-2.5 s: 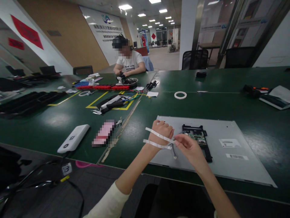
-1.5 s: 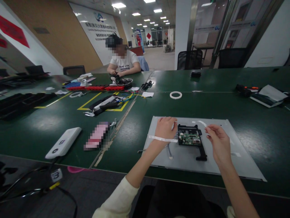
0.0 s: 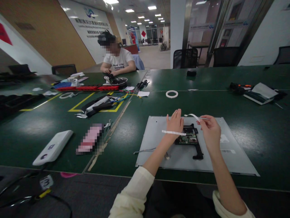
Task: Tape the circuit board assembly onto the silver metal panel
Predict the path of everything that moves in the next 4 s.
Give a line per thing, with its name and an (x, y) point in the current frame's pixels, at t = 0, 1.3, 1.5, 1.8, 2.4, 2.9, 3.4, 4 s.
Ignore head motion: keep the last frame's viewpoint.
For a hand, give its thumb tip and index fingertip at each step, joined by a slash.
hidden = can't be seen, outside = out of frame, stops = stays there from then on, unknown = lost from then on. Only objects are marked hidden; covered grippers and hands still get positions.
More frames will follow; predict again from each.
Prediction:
white tape strip: (192, 116) (192, 127) (193, 128) (193, 128) (190, 128) stops
white tape strip: (174, 133) (177, 135) (177, 135) (177, 135) (174, 150) (193, 135) (196, 151) (197, 151)
left hand: (183, 118)/(182, 110) (190, 128)/(192, 126) (190, 127)/(192, 125) (190, 128)/(192, 124) (188, 133)/(188, 121) (168, 145)/(165, 132) (176, 152)/(177, 138) (204, 169)/(200, 152)
right hand: (201, 120)/(202, 118) (199, 136)/(199, 133) (200, 136)/(200, 132) (203, 138)/(202, 133) (187, 152)/(188, 152) (208, 151)/(208, 146) (208, 148)/(208, 144) (203, 149)/(205, 146)

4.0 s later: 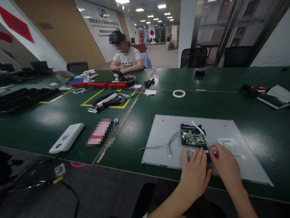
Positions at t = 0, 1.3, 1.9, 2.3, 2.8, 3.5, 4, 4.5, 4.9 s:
white tape roll: (179, 93) (179, 93) (178, 96) (181, 100) (197, 132) (201, 146) (203, 172) (212, 187) (221, 168)
left hand: (212, 170)/(208, 153) (207, 171)/(202, 155) (205, 167)/(201, 156) (207, 169)/(202, 156) (187, 157)/(192, 156) (192, 160)/(192, 168) (185, 157)/(180, 171) (173, 164)/(172, 179) (170, 171)/(172, 180)
right hand: (211, 150)/(212, 147) (184, 101)/(183, 97) (179, 101)/(179, 98) (180, 104)/(182, 103) (198, 144)/(197, 140) (198, 162)/(195, 158) (208, 171)/(201, 168) (217, 178)/(207, 176) (229, 178)/(220, 162)

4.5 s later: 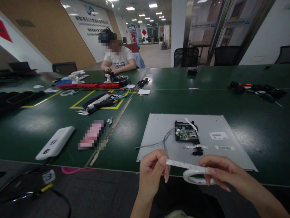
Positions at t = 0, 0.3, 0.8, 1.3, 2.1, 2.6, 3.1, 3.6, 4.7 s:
white tape roll: (199, 176) (207, 158) (229, 143) (224, 143) (212, 147) (218, 154) (218, 147) (184, 103) (173, 92)
white tape strip: hidden hidden hidden hidden hidden hidden (173, 164) (169, 163) (170, 150)
left hand: (164, 159)/(164, 174) (161, 166)/(164, 175) (157, 180)/(158, 165) (206, 164)/(206, 155) (207, 172)/(210, 173) (208, 180)/(212, 192) (178, 160)/(180, 175) (173, 161)/(175, 159) (170, 155)/(165, 139)
right hand: (206, 169)/(197, 169) (216, 168)/(209, 155) (219, 164)/(216, 156) (218, 165)/(210, 159) (216, 171)/(205, 168) (221, 177)/(211, 178) (227, 163)/(230, 145) (188, 107)/(182, 101) (182, 160)/(175, 145)

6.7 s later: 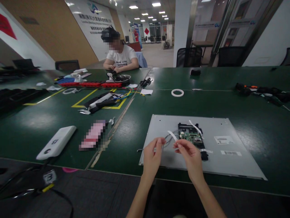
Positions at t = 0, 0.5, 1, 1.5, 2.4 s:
white tape strip: (173, 136) (170, 134) (169, 139) (170, 139) (170, 141)
left hand: (161, 142)/(167, 140) (170, 130)/(171, 130) (169, 130)/(170, 130) (168, 130)/(168, 130) (165, 130)/(163, 127)
right hand: (178, 146)/(175, 144) (174, 147)/(171, 146) (173, 146)/(172, 145) (175, 146)/(175, 142) (179, 153)/(179, 154)

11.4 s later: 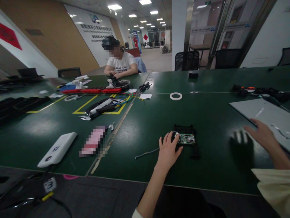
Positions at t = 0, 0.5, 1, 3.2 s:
white tape strip: (277, 129) (267, 128) (254, 127) (169, 161)
white tape strip: (260, 112) (260, 112) (260, 112) (244, 100)

